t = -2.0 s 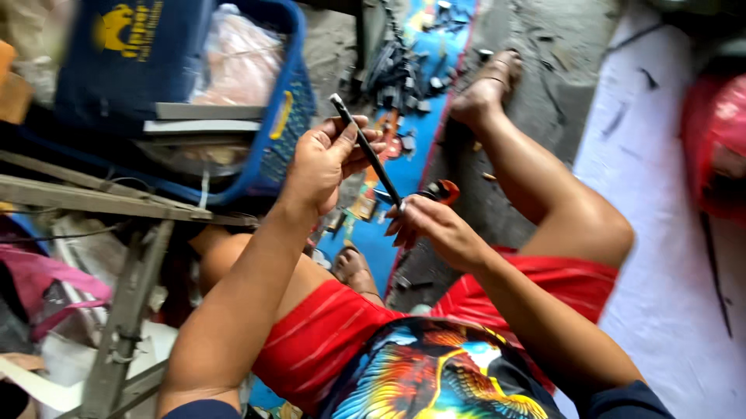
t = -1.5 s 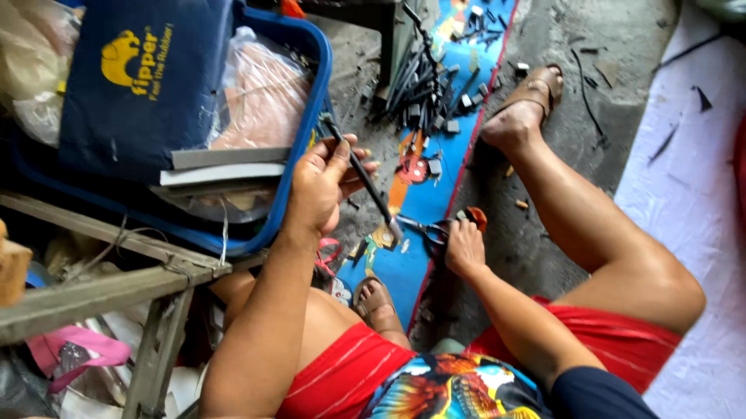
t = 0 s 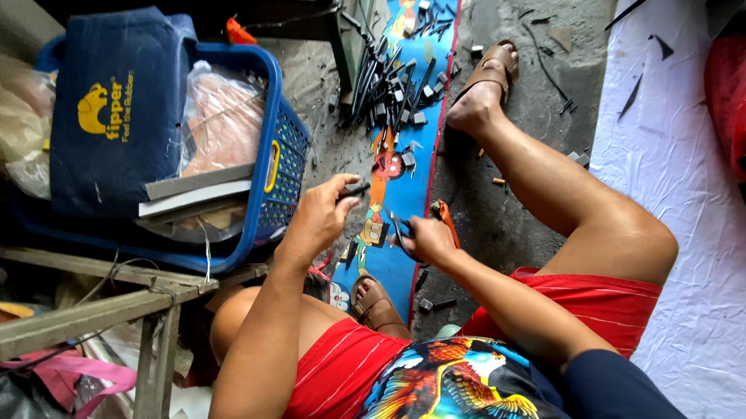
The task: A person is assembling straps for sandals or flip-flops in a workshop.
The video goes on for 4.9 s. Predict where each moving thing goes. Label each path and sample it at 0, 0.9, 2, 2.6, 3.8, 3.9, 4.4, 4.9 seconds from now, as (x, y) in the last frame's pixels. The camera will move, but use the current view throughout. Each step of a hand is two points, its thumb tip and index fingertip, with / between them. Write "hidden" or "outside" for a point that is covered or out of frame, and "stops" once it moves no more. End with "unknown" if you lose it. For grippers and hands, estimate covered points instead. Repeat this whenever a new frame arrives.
black rubber strap: (350, 192) (335, 172) (281, 138) (310, 140) (295, 170) (296, 169) (300, 190) (298, 154)
black scissors: (403, 235) (397, 264) (397, 264) (397, 264) (386, 211) (381, 200) (356, 198) (408, 228)
left hand: (357, 194)/(360, 180) (324, 153)/(320, 152) (247, 96)/(271, 98) (290, 103)/(307, 98) (289, 123)/(308, 134) (295, 126)/(314, 140) (315, 138)/(327, 160) (313, 154)/(320, 144)
right hand: (391, 242)/(414, 240) (366, 204)/(360, 214) (317, 176)/(318, 185) (351, 226)/(350, 208) (384, 229)/(396, 228) (374, 203)/(384, 216) (344, 206)/(371, 199) (411, 245)/(422, 231)

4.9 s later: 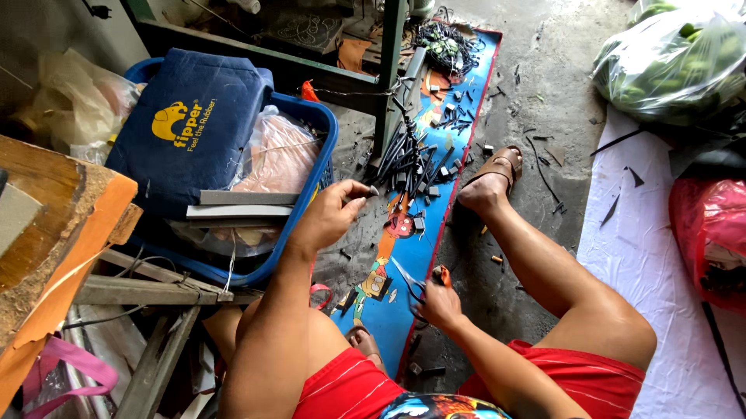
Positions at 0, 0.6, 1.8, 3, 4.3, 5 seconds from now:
black rubber strap: (352, 198) (378, 182) (330, 171) (287, 170) (332, 146) (336, 149)
black scissors: (416, 289) (415, 316) stops
left hand: (365, 200)/(372, 194) (368, 177)/(310, 149) (299, 132)/(325, 140) (256, 137)/(275, 139) (369, 161)/(369, 153) (375, 163)/(373, 160)
right hand: (414, 307)/(427, 296) (399, 209)/(399, 220) (370, 247)/(379, 240) (359, 307)/(350, 315) (380, 189)/(369, 186) (381, 189)/(371, 184)

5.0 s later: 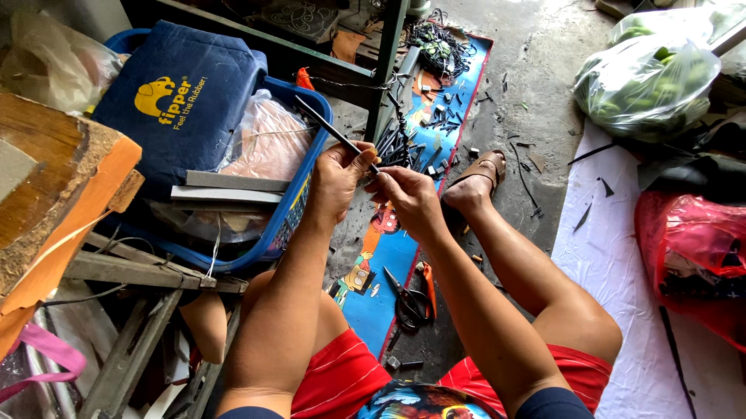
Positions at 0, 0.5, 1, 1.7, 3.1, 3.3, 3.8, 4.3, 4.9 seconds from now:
black rubber strap: (337, 134) (345, 136) (349, 144) (342, 151) (328, 143) (327, 136) (279, 134) (286, 131) (313, 139)
left hand: (375, 150)/(372, 147) (386, 155)/(382, 155) (386, 154)/(378, 163) (341, 132)/(357, 149) (328, 128)/(341, 140) (331, 128)/(343, 141) (260, 117)/(285, 124) (293, 124)/(304, 133) (299, 119)/(310, 114)
right hand: (379, 177)/(369, 172) (384, 176)/(380, 181) (383, 173)/(378, 172) (353, 198)/(363, 208) (365, 189)/(355, 190) (352, 177)/(343, 187) (342, 303)/(343, 309) (333, 236)/(344, 241) (341, 187)/(342, 201)

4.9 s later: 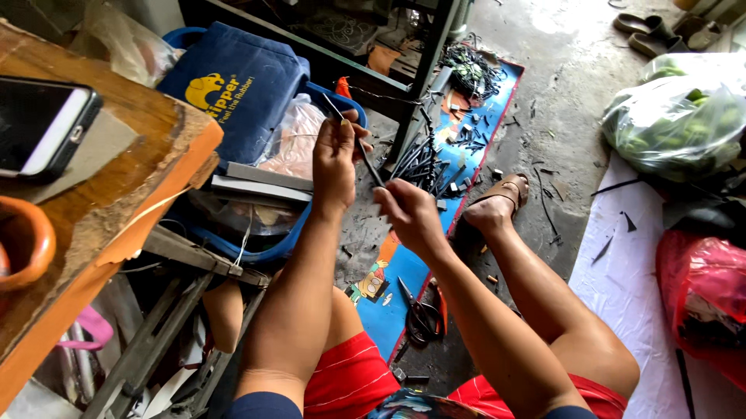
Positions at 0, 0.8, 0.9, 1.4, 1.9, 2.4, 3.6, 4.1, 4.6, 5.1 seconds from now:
black rubber strap: (356, 142) (386, 175) (390, 175) (373, 195) (395, 174) (394, 188) (390, 200) (406, 171) (412, 176) (402, 177)
left hand: (345, 122)/(355, 118) (352, 130)/(348, 126) (353, 132)/(350, 135) (335, 136)/(339, 146) (351, 136)/(359, 143) (363, 143)/(364, 150) (347, 142)/(353, 151) (437, 192)/(438, 194) (429, 191)/(417, 192) (420, 176)/(409, 183)
right hand: (377, 190)/(376, 204) (419, 211)/(417, 216) (423, 211)/(420, 216) (407, 240)/(409, 251) (437, 217)/(429, 230) (432, 224)/(425, 243) (431, 246)/(431, 261) (437, 223)/(433, 231) (443, 217)/(421, 229) (423, 226)/(413, 243)

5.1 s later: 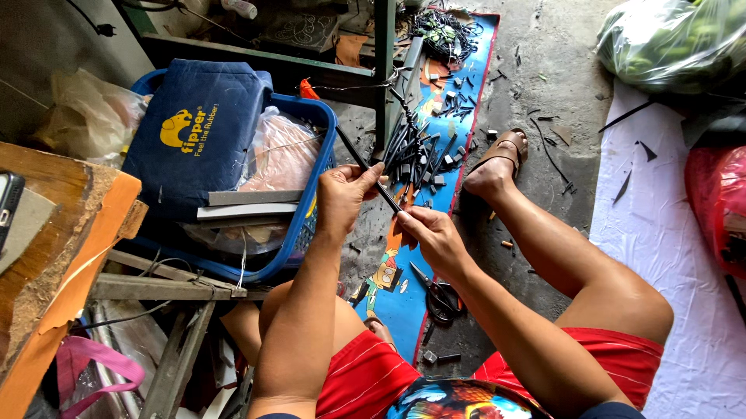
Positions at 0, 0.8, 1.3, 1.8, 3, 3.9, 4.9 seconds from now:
black rubber strap: (367, 169) (360, 183) (369, 185) (369, 190) (354, 198) (352, 207) (442, 158)
left hand: (385, 163)/(379, 173) (347, 150)/(343, 158) (332, 140)/(341, 144) (328, 146)/(333, 151) (307, 141)/(315, 146) (336, 155)/(341, 158) (355, 163)/(351, 159)
right hand: (398, 214)/(393, 232) (398, 222)/(392, 242) (402, 218)/(395, 235) (403, 221)/(397, 238) (381, 250)/(391, 247) (384, 220)/(380, 225) (435, 208)/(439, 202)

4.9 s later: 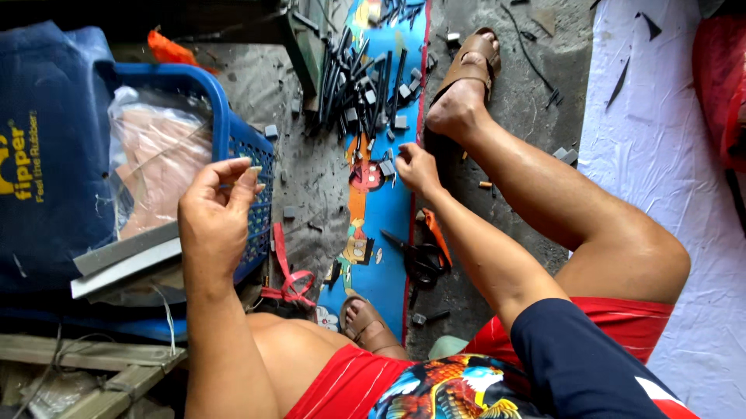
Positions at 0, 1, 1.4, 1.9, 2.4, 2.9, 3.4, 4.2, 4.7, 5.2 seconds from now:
orange strip with wire loop: (435, 234) (355, 274) (382, 274) (380, 275) (378, 275) (410, 296) (457, 300) (446, 263) (436, 249) (452, 226)
grey rubber strip: (128, 248) (128, 248) (128, 248) (128, 251) (374, 282) (487, 357) (512, 365) (479, 364) (465, 339) (470, 337)
left hand: (255, 171)/(249, 163) (352, 275)/(361, 276) (366, 283)/(368, 291) (372, 299)/(380, 301) (399, 318)/(390, 271) (441, 319)/(432, 278) (432, 303)/(442, 269) (445, 303)/(445, 281) (431, 300)/(446, 286) (436, 280)/(442, 257)
right hand: (395, 158)/(398, 147) (322, 233)/(319, 230) (305, 216)/(325, 211) (161, 216)/(147, 207) (386, 271)/(382, 253) (446, 359)/(444, 325) (484, 341)/(473, 329) (479, 347)/(469, 331) (464, 316)/(461, 292) (449, 271)/(448, 267)

